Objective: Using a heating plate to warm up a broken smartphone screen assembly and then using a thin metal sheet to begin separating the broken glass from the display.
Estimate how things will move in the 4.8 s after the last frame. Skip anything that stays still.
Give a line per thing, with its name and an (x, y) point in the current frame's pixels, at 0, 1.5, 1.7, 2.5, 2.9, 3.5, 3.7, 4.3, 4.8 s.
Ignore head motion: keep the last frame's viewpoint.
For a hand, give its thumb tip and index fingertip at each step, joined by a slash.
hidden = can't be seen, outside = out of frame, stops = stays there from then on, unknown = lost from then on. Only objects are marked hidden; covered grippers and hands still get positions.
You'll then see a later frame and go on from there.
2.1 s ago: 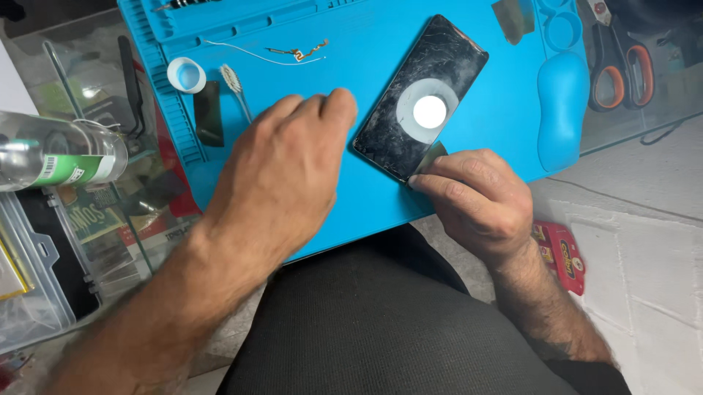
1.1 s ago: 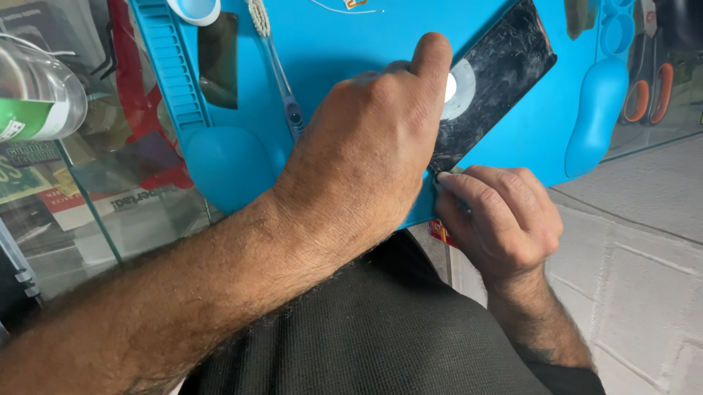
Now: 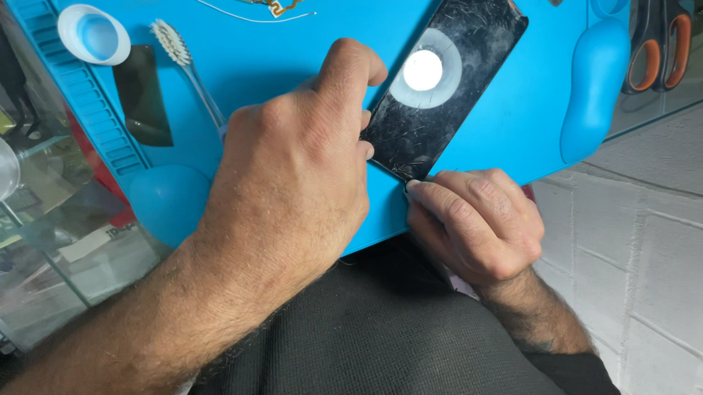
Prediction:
cracked black phone screen panel: (445, 86) (438, 84) (436, 85) (442, 79) (486, 30) (475, 131) (476, 133) (488, 130) (484, 132)
thin metal prying sheet: hidden hidden hidden hidden (523, 136) (516, 136) (510, 140) stops
left hand: (362, 149)/(376, 99) (360, 169)/(371, 104) (351, 155)/(374, 105) (370, 151)/(405, 104) (487, 124)/(511, 113) (446, 122)/(527, 97) (446, 126)/(511, 105) (456, 135)/(510, 104) (447, 139)/(497, 110)
right hand: (415, 197)/(417, 192) (400, 184)/(409, 191) (396, 183)/(408, 191) (439, 173)/(440, 183) (509, 165)/(487, 160) (499, 163)/(488, 161) (489, 169)/(487, 164) (488, 163)/(486, 168) (489, 152)/(491, 165)

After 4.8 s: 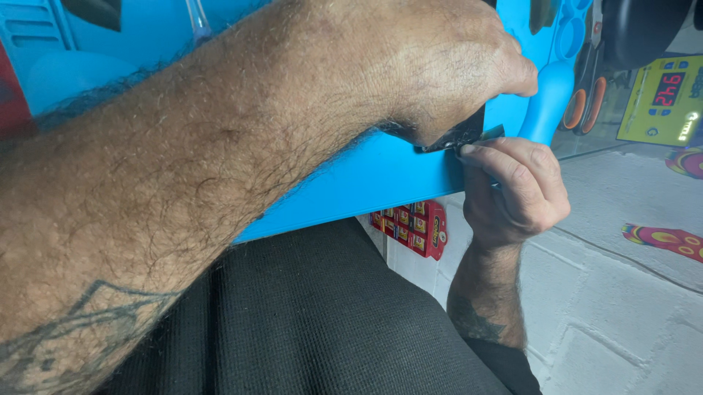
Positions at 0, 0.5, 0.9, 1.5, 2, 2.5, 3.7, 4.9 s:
cracked black phone screen panel: (467, 127) (468, 128) (468, 128) (467, 128) (471, 128) (471, 128) (480, 41) (498, 44)
thin metal prying sheet: (491, 134) (492, 132) (493, 135) (492, 135) (494, 137) (493, 137) hidden (505, 109)
left hand: (433, 126)/(484, 108) (432, 132)/(485, 107) (430, 123)/(481, 110) (432, 133)/(496, 109) (434, 128)/(494, 109) (443, 133)/(481, 116) (451, 91)/(532, 112) (436, 100)/(504, 137)
right hand: (472, 145)/(473, 157) (479, 153)/(469, 157) (483, 143)/(477, 156) (480, 148)/(474, 153) (482, 152)/(478, 156) (483, 150)/(475, 155) (547, 144)/(522, 135) (513, 180)/(497, 153)

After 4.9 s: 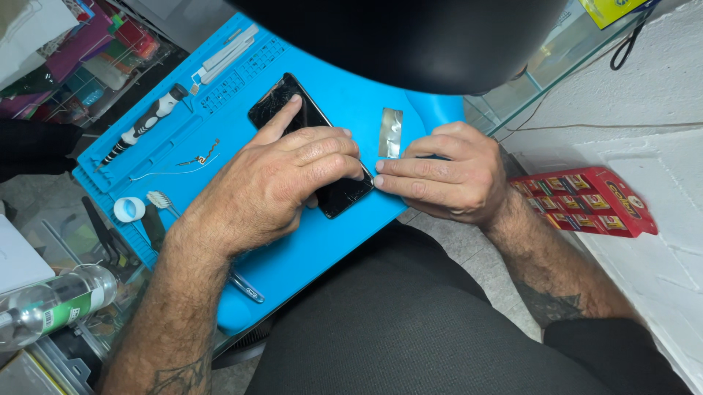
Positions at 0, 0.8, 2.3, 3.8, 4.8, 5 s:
cracked black phone screen panel: (308, 137) (337, 195) (358, 198) (334, 202) (298, 197) (290, 185)
left hand: (308, 186)/(363, 176) (313, 182)/(356, 181) (345, 178)/(375, 168) (330, 199)/(328, 204) (292, 221)/(294, 226) (281, 217)/(286, 229)
right hand: (399, 196)/(377, 184) (402, 192)/(382, 183) (406, 175)/(394, 187) (407, 171)/(396, 187) (401, 175)/(384, 184) (403, 174)/(382, 185)

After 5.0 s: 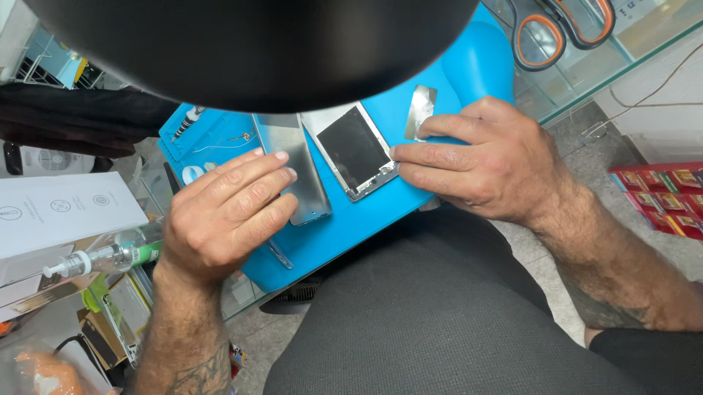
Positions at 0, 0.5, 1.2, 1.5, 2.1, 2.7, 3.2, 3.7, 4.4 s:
cracked black phone screen panel: (297, 167) (271, 155) (224, 143) (217, 173) (135, 226) (78, 271) (161, 299) (257, 186) (277, 150)
silver phone body frame: (346, 140) (346, 140) (346, 140) (333, 150) (346, 151) (313, 147) (331, 161) (347, 155) (348, 155)
left hand: (284, 197)/(293, 208) (240, 184)/(260, 204) (201, 126)/(212, 147) (197, 148)/(202, 168) (91, 233)/(106, 219) outside/(32, 274) (133, 321)/(142, 301) (280, 224)/(249, 180) (287, 189)/(269, 172)
right hand: (423, 160)/(401, 170) (422, 163)/(401, 171) (379, 189)/(383, 153) (341, 217)/(341, 128) (376, 202)/(325, 134) (355, 199)/(285, 139) (381, 175)/(296, 147) (397, 165)/(316, 137) (383, 182)/(331, 124)

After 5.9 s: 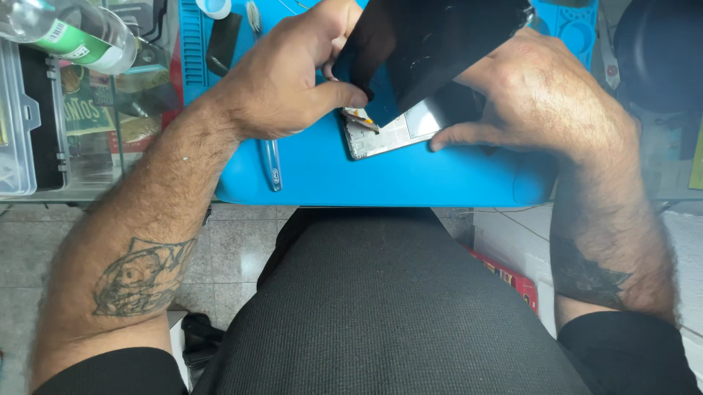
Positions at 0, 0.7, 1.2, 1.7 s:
cracked black phone screen panel: (428, 49) (421, 64) (427, 73) (438, 84)
left hand: (372, 102)/(397, 35) (375, 118)/(378, 73) (370, 141)/(387, 69) (370, 125)/(363, 106)
right hand: (441, 148)/(439, 87) (442, 117)/outside (451, 102)/(427, 16) (456, 123)/(434, 41)

